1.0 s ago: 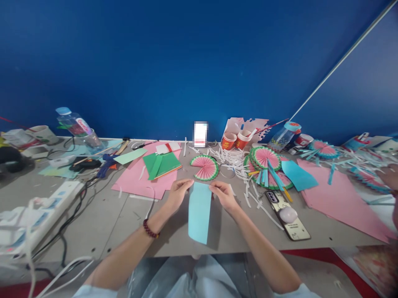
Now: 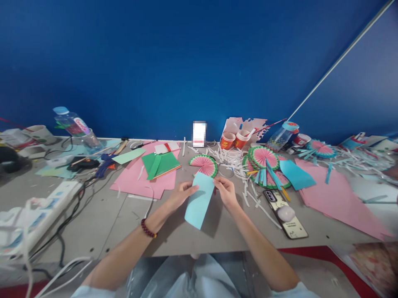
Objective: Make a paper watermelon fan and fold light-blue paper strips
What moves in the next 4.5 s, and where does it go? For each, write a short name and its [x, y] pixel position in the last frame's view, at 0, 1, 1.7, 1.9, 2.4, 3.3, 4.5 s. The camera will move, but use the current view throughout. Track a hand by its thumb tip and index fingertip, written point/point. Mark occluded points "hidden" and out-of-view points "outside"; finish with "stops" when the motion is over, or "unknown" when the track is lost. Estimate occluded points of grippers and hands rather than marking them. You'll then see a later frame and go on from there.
light-blue paper sheet: [200, 200] [202, 191] [206, 190] [207, 191] [215, 186] [216, 187] [212, 190]
left hand: [202, 189]/[203, 188] [203, 193]/[203, 185] [208, 194]/[204, 186] [209, 195]/[206, 187] [210, 194]/[209, 196] [212, 200]/[212, 196] [208, 192]/[202, 203]
right hand: [214, 180]/[213, 186] [218, 176]/[217, 183] [220, 176]/[218, 180] [221, 176]/[218, 179] [231, 171]/[228, 173] [229, 172]/[226, 174] [225, 173]/[223, 176]

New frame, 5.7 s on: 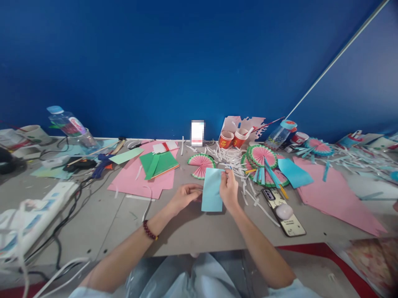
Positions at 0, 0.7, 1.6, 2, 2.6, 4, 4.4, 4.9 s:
light-blue paper sheet: [213, 190] [208, 193] [202, 205] [205, 206] [220, 195] [215, 208] [215, 208] [215, 204]
left hand: [205, 193]/[205, 191] [202, 187]/[197, 195] [199, 187]/[193, 196] [203, 191]/[201, 199] [202, 194]/[201, 200] [207, 210]/[214, 204] stops
right hand: [223, 173]/[221, 176] [217, 175]/[215, 177] [212, 176]/[210, 179] [208, 181]/[210, 185] [224, 175]/[223, 178] [210, 187]/[210, 188] [211, 185]/[211, 186] [218, 178]/[217, 179]

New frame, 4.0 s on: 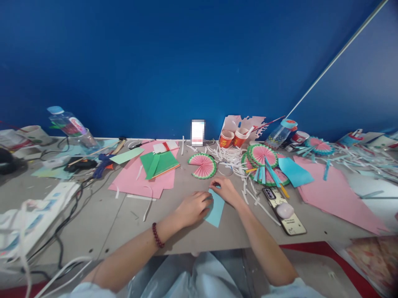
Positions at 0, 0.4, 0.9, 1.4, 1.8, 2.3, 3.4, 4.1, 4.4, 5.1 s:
left hand: [208, 209]/[215, 203] [208, 209]/[214, 202] [208, 208]/[214, 202] [204, 191]/[206, 189] [205, 190]/[205, 188] [205, 188]/[205, 189] [201, 198]/[200, 202] [198, 213]/[197, 218] [197, 223]/[195, 226] [202, 190]/[201, 195]
right hand: [210, 186]/[210, 187] [212, 184]/[211, 186] [219, 177]/[218, 179] [208, 183]/[210, 185] stops

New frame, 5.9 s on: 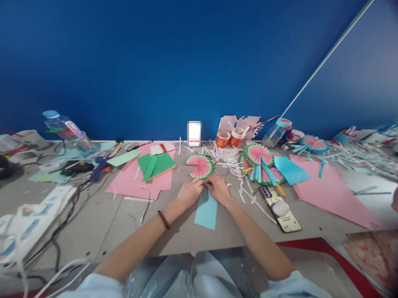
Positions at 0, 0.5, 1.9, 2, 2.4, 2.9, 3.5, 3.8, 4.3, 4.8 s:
light-blue paper sheet: [206, 208] [207, 208] [207, 207] [207, 207] [206, 206] [206, 203] [204, 199] [202, 193] [201, 191] [209, 209]
left hand: [201, 188]/[201, 189] [199, 192]/[199, 194] [191, 231]/[190, 232] [190, 237]/[189, 237] [198, 214]/[197, 206] [203, 209]/[205, 197] [206, 211]/[204, 195] [198, 201]/[200, 188] [195, 193]/[193, 181] [200, 194]/[200, 184]
right hand: [207, 184]/[205, 185] [207, 183]/[205, 186] [206, 183]/[205, 186] [207, 184]/[205, 186] [208, 182]/[205, 183] [210, 176]/[210, 180] [209, 182]/[206, 182] [209, 177]/[208, 177] [209, 179]/[211, 171] [201, 190]/[200, 185]

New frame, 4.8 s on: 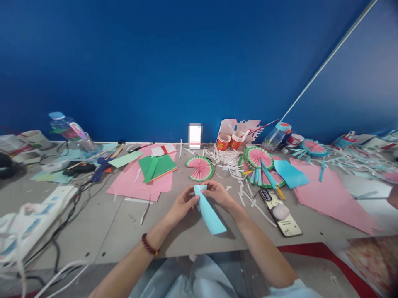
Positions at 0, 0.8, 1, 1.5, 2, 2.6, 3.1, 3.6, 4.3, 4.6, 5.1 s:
light-blue paper sheet: [209, 212] [202, 212] [199, 213] [200, 209] [199, 209] [199, 209] [198, 209] [198, 209] [199, 206] stops
left hand: [200, 196]/[200, 187] [192, 190]/[187, 189] [190, 191]/[189, 190] [190, 197]/[195, 188] [190, 201]/[194, 189] [191, 201]/[194, 189] [192, 201]/[195, 189] [192, 201]/[194, 189] [194, 201]/[195, 188] [192, 202]/[195, 189] [194, 207]/[195, 193]
right hand: [201, 192]/[201, 187] [208, 189]/[205, 183] [208, 192]/[204, 187] [209, 193]/[200, 187] [200, 200]/[197, 188] [202, 201]/[197, 188] [200, 203]/[196, 188] [200, 203]/[196, 188] [199, 202]/[198, 188] [200, 201]/[198, 188] [203, 206]/[200, 192]

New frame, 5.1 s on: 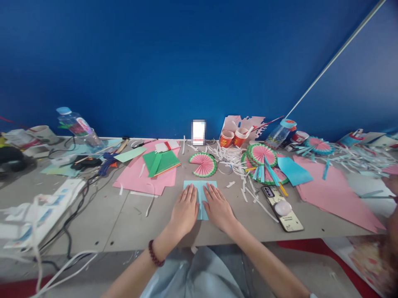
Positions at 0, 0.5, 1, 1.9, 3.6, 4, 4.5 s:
light-blue paper sheet: [201, 199] [202, 201] [213, 200] [211, 200] [206, 227] [201, 197] [198, 179]
light-blue paper strip: hidden hidden [193, 200] [191, 200] hidden [161, 164] [161, 164]
right hand: [205, 201]/[203, 188] [205, 203]/[204, 189] [207, 204]/[206, 190] [205, 207]/[206, 192] [225, 234]/[216, 234] [214, 184]/[209, 185] [211, 177]/[208, 176]

